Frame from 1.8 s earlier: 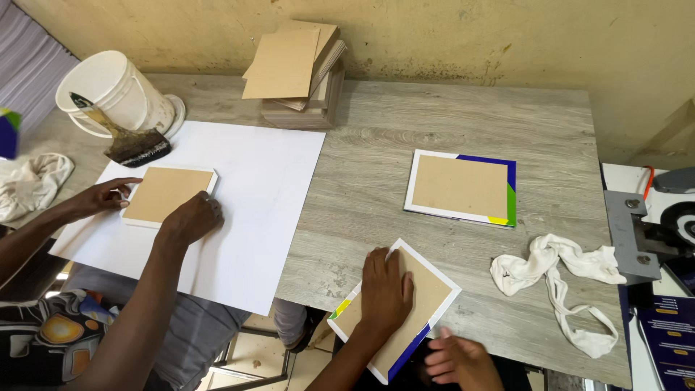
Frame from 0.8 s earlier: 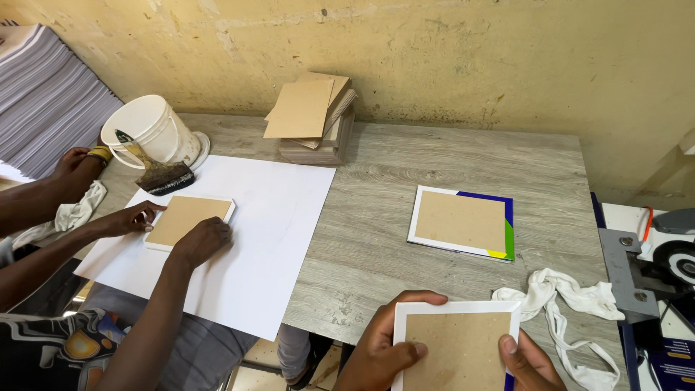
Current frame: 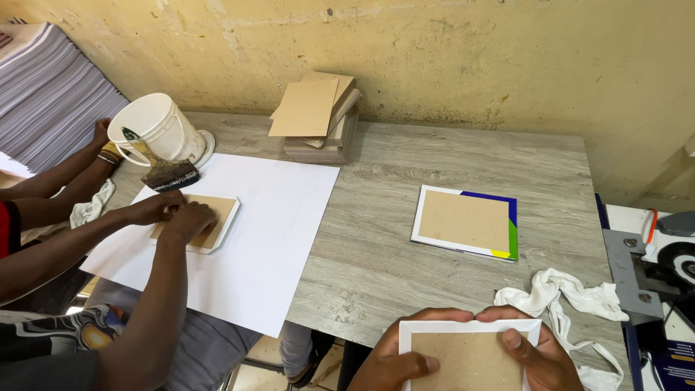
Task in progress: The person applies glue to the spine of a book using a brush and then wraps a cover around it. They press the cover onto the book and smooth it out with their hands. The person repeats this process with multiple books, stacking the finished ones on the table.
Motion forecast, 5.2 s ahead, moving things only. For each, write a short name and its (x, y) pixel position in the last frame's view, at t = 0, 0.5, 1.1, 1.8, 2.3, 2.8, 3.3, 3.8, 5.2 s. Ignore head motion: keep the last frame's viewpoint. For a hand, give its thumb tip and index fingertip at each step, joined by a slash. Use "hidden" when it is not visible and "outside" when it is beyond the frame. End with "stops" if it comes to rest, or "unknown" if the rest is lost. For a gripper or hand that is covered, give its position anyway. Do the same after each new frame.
paper-covered board with white, blue and green cover: (467, 361) (463, 365) (459, 362) (469, 357) (436, 335) (439, 368) outside outside outside
left hand: (435, 363)/(468, 319) (425, 374)/(436, 337) (414, 338)/(404, 330) (381, 329)/(441, 327) (363, 297)/(383, 298) (449, 381)/(440, 341) (447, 384)/(440, 383) (450, 387)/(436, 386) (400, 347)/(398, 364)
right hand: (506, 334)/(483, 321) (494, 343)/(488, 331) (494, 324)/(483, 320) (515, 315)/(497, 312) (492, 322)/(469, 327) (466, 378)/(457, 373) outside/(438, 371) (458, 381)/(460, 390) (486, 371)/(476, 353)

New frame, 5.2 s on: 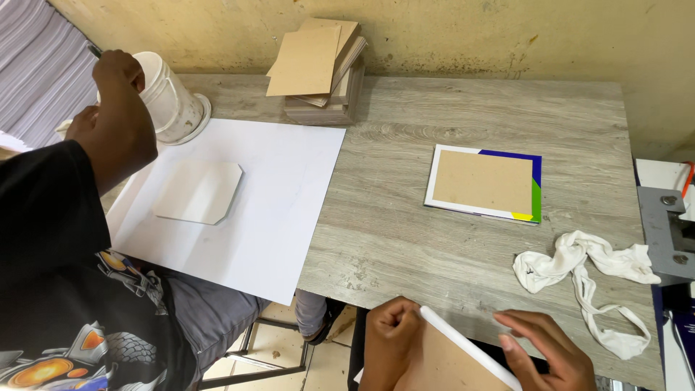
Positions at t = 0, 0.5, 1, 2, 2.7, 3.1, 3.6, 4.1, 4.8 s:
paper-covered board with white, blue and green cover: (447, 361) (443, 347) (472, 370) (480, 375) (463, 358) (455, 366) (448, 291) (449, 291) (405, 291)
left hand: (413, 314)/(411, 331) (362, 286)/(392, 305) (458, 337)/(467, 345) (482, 326)/(471, 344) (419, 315)/(417, 343) (420, 340)/(438, 329) (427, 238)/(427, 227) (447, 253)/(449, 221) (428, 280)/(451, 269)
right hand: (505, 337)/(494, 319) (499, 348)/(485, 347) (482, 345)/(464, 340) (475, 336)/(480, 359) (517, 323)/(507, 323) (495, 337)/(487, 342) (488, 239)/(484, 240) (457, 261)/(469, 232) (513, 253)/(512, 247)

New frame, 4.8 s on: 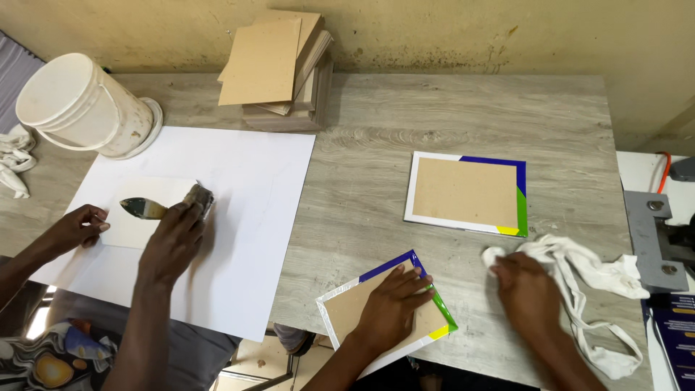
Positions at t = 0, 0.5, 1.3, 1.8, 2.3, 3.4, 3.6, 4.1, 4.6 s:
paper-covered board with white, blue and green cover: (386, 315) (381, 315) (381, 317) (386, 314) (388, 311) (459, 205) (450, 217) (429, 275) (428, 286)
stack of paper-covered boards: (467, 193) (467, 193) (467, 193) (467, 193) (467, 193) (467, 193) (461, 216) (430, 264) (427, 278)
torn white rag: (565, 277) (514, 283) (524, 284) (531, 287) (593, 289) (596, 303) stops
left hand: (410, 304)/(434, 293) (398, 295)/(415, 291) (399, 305)/(418, 298) (399, 302)/(418, 297) (329, 344)/(318, 342) (425, 185)/(422, 194) (419, 213)/(419, 206) (384, 282)/(360, 227) (379, 290)/(373, 268)
right hand: (497, 270)/(496, 262) (448, 325)/(448, 329) (444, 310)/(447, 316) (466, 336)/(468, 342) (552, 316)/(553, 318) (506, 222)/(515, 228) (498, 228)/(508, 217) (469, 277)/(487, 230) (475, 279)/(483, 258)

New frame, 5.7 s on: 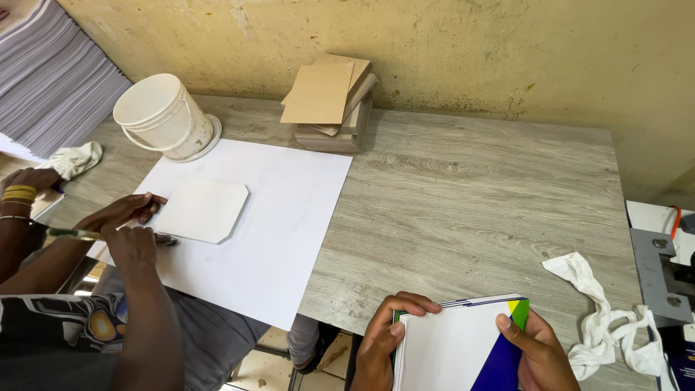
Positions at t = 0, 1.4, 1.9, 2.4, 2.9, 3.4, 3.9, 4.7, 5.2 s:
paper-covered board with white, blue and green cover: (460, 348) (468, 353) (467, 350) (466, 310) (465, 303) (465, 309) (469, 306) hidden hidden
stack of paper-covered boards: (460, 343) (468, 349) (466, 346) (466, 300) (467, 291) (467, 301) (472, 298) (459, 322) (470, 314)
left hand: (402, 325)/(423, 317) (398, 316)/(401, 305) (370, 296)/(413, 299) (401, 277)/(403, 297) (438, 302)/(411, 281) (409, 297)/(413, 290) (410, 291)/(413, 289) (463, 327)/(456, 320) (442, 325)/(433, 304)
right hand: (499, 318)/(492, 308) (515, 320)/(516, 313) (516, 321)/(519, 306) (512, 308)/(514, 290) (506, 291)/(518, 289) (507, 306)/(515, 299) (518, 302)/(517, 295) (467, 334)/(487, 315) (489, 330)/(494, 320)

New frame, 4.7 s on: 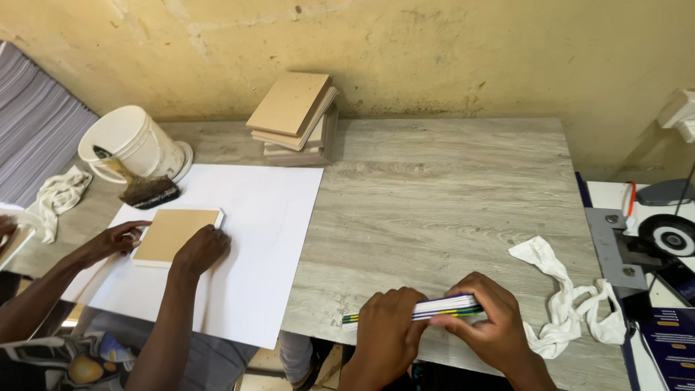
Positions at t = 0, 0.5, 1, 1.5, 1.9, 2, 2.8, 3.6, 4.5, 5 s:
stack of paper-covered boards: (424, 311) (440, 302) (431, 300) (431, 298) (423, 304) (440, 302) (441, 295) (438, 287) (436, 285) (432, 292)
left hand: (430, 315)/(424, 309) (415, 317)/(406, 298) (414, 315)/(409, 308) (415, 317)/(402, 298) (427, 327)/(381, 262) (421, 318)/(413, 303) (412, 313)/(419, 302) (410, 295)/(408, 293) (395, 302)/(395, 297) (397, 306)/(397, 299)
right hand: (430, 321)/(448, 301) (460, 315)/(464, 305) (451, 312)/(455, 302) (450, 314)/(455, 303) (459, 308)/(455, 294) (467, 307)/(450, 292) (454, 306)/(451, 288) (465, 297)/(471, 284) (453, 307)/(447, 307) (448, 312)/(445, 311)

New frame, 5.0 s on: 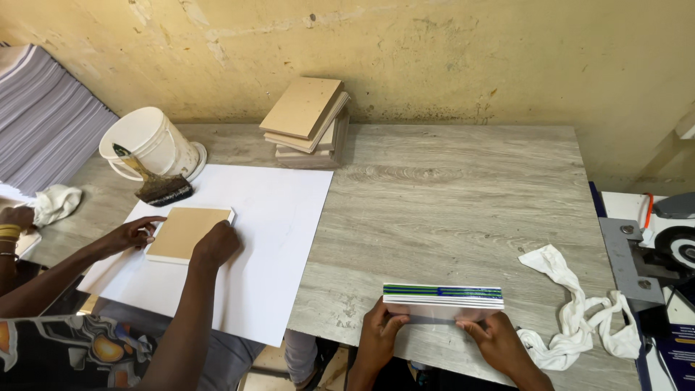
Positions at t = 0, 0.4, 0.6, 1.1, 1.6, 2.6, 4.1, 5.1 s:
paper-covered board with white, blue and green cover: hidden hidden hidden (465, 339) (472, 351) (471, 354) (440, 320) (485, 220)
stack of paper-covered boards: (442, 301) (437, 299) (425, 297) (466, 335) (472, 349) (471, 352) (442, 312) (485, 220)
left hand: (406, 313)/(407, 306) (424, 316)/(399, 264) (423, 311)/(427, 294) (409, 312)/(408, 301) (407, 316)/(420, 314) (393, 327)/(411, 330) (382, 303)/(393, 304) (383, 323)/(372, 307)
right hand: (458, 322)/(455, 321) (458, 323)/(456, 323) (459, 317)/(464, 317) (510, 318)/(519, 297) (527, 325)/(533, 312) (528, 330)/(530, 314) (479, 325)/(485, 312) (513, 241)/(522, 229)

